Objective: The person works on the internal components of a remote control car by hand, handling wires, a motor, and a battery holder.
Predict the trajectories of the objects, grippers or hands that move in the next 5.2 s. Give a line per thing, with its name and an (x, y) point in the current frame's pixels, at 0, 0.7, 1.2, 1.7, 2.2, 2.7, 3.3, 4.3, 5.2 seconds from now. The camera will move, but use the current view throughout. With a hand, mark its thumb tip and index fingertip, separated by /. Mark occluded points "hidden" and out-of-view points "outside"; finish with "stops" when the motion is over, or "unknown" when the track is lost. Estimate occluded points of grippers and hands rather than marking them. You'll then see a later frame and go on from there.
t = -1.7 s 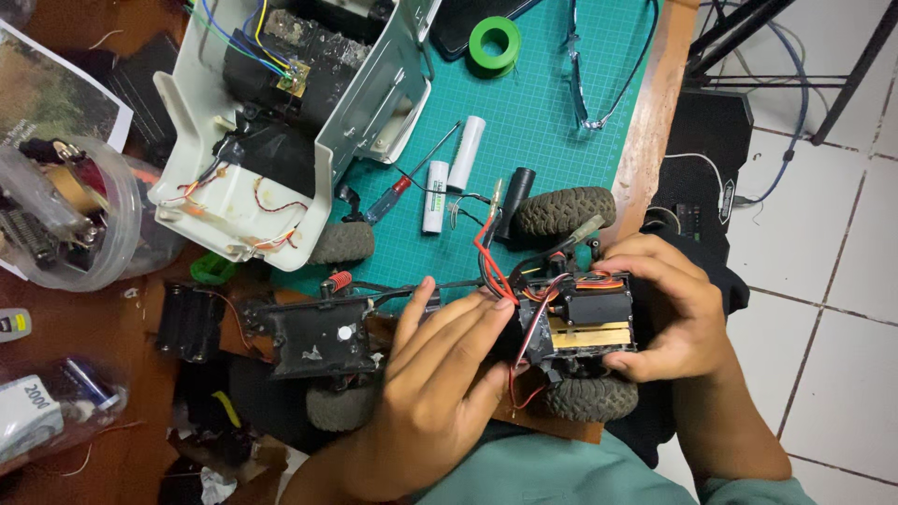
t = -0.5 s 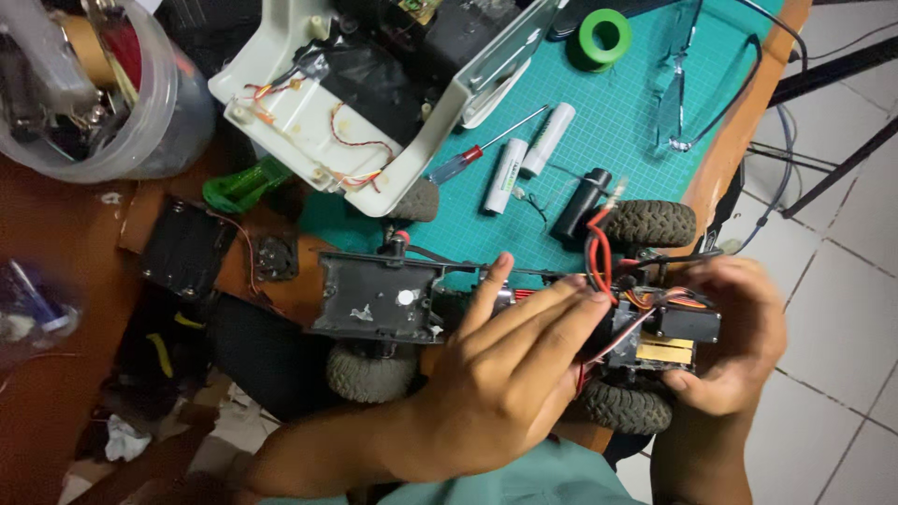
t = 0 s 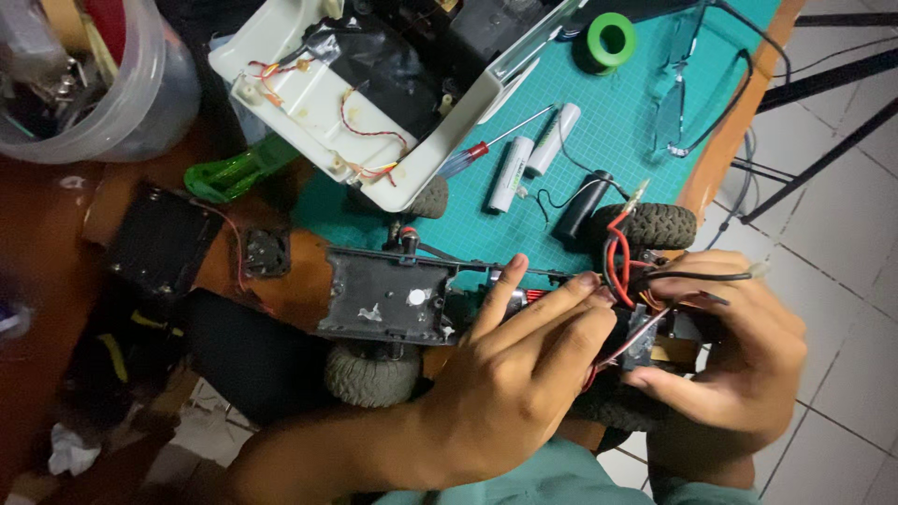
black speed controller with red and black wires: (631, 337) (625, 339) (628, 342) (631, 352) (634, 353) (634, 352) (642, 347) (702, 346) (709, 301)
RC car chassis with wheels: (512, 311) (509, 317) (514, 317) (516, 325) (520, 325) (518, 325) (523, 319) (543, 311) (543, 311)
left hand: (583, 354)/(604, 311) (590, 373)/(610, 311) (589, 376)/(610, 312) (594, 381)/(620, 326) (603, 386)/(625, 328) (604, 389)/(622, 324) (619, 387)/(633, 327) (649, 379)/(726, 350) (665, 352)/(700, 327)
right hand: (624, 374)/(671, 285) (632, 372)/(663, 294) (640, 357)/(666, 303) (653, 346)/(660, 303) (652, 350)/(659, 303) (651, 348)/(660, 303) (660, 349)/(706, 278) (724, 357)/(690, 275) (694, 324)/(731, 241)

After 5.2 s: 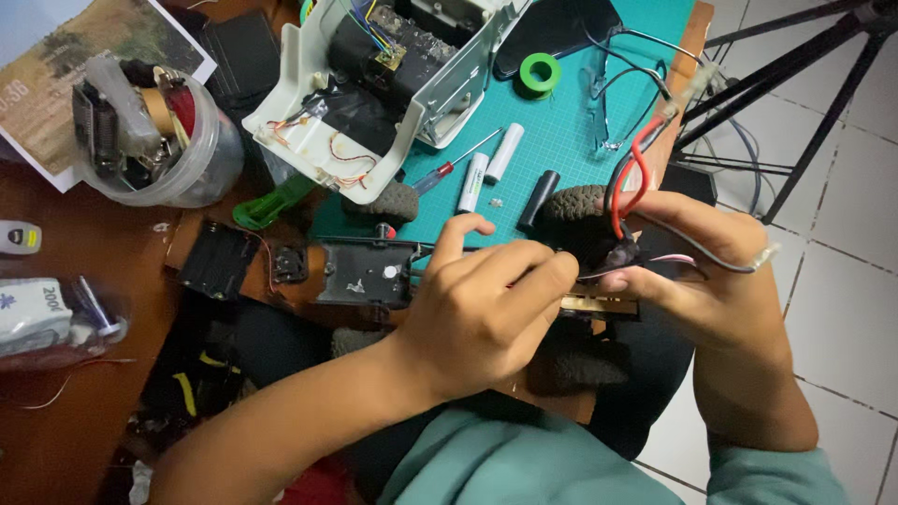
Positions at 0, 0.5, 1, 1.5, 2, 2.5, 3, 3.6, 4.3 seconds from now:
black speed controller with red and black wires: (615, 261) (616, 252) (619, 255) (568, 280) (567, 285) (580, 286) (601, 290) (573, 294) (559, 287)
left hand: (558, 291)/(569, 262) (545, 280)/(550, 266) (543, 303)/(542, 292) (504, 262)/(509, 257) (521, 254)/(527, 255) (515, 251)/(530, 254) (513, 266)/(535, 268) (517, 305)/(526, 299) (534, 330)/(568, 276)
right hand: (610, 282)/(617, 210) (600, 279)/(612, 209) (628, 286)/(635, 215) (588, 302)/(593, 272) (585, 307)/(584, 259) (598, 302)/(602, 281) (613, 309)/(623, 253) (592, 321)/(605, 279) (559, 307)/(589, 271)

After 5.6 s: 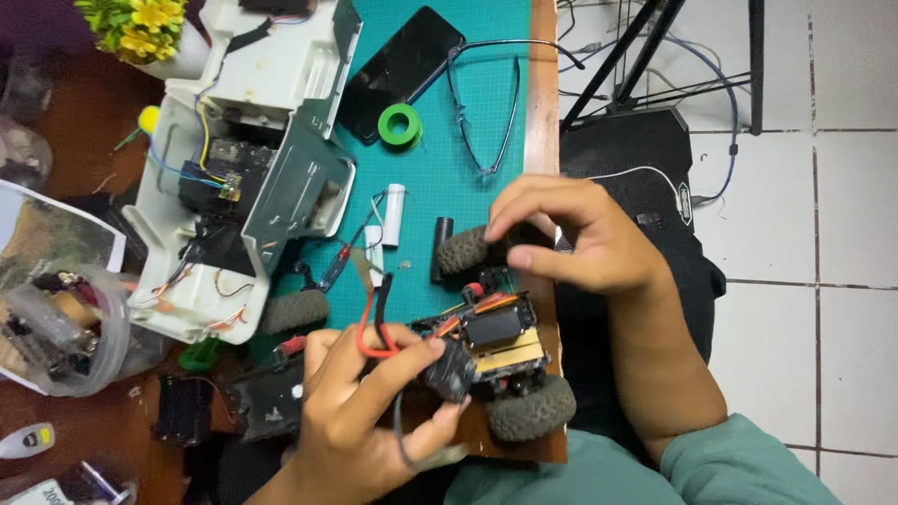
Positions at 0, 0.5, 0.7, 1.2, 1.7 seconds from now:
black speed controller with red and black wires: (448, 370) (419, 363) (401, 359) (406, 367) (423, 373)
black servo motor: (494, 327) (532, 323) (533, 321) (523, 306) (521, 304)
RC car chassis with wheels: (393, 372) (403, 350) (395, 355) (381, 355) (381, 355)
left hand: (456, 405)/(431, 348) (432, 402)/(390, 331) (419, 405)/(380, 333) (429, 413)/(388, 344) (438, 424)/(407, 343)
right hand: (512, 261)/(498, 238) (550, 358)/(529, 306) (537, 346)/(536, 297) (530, 325)/(535, 286) (537, 315)/(530, 276)

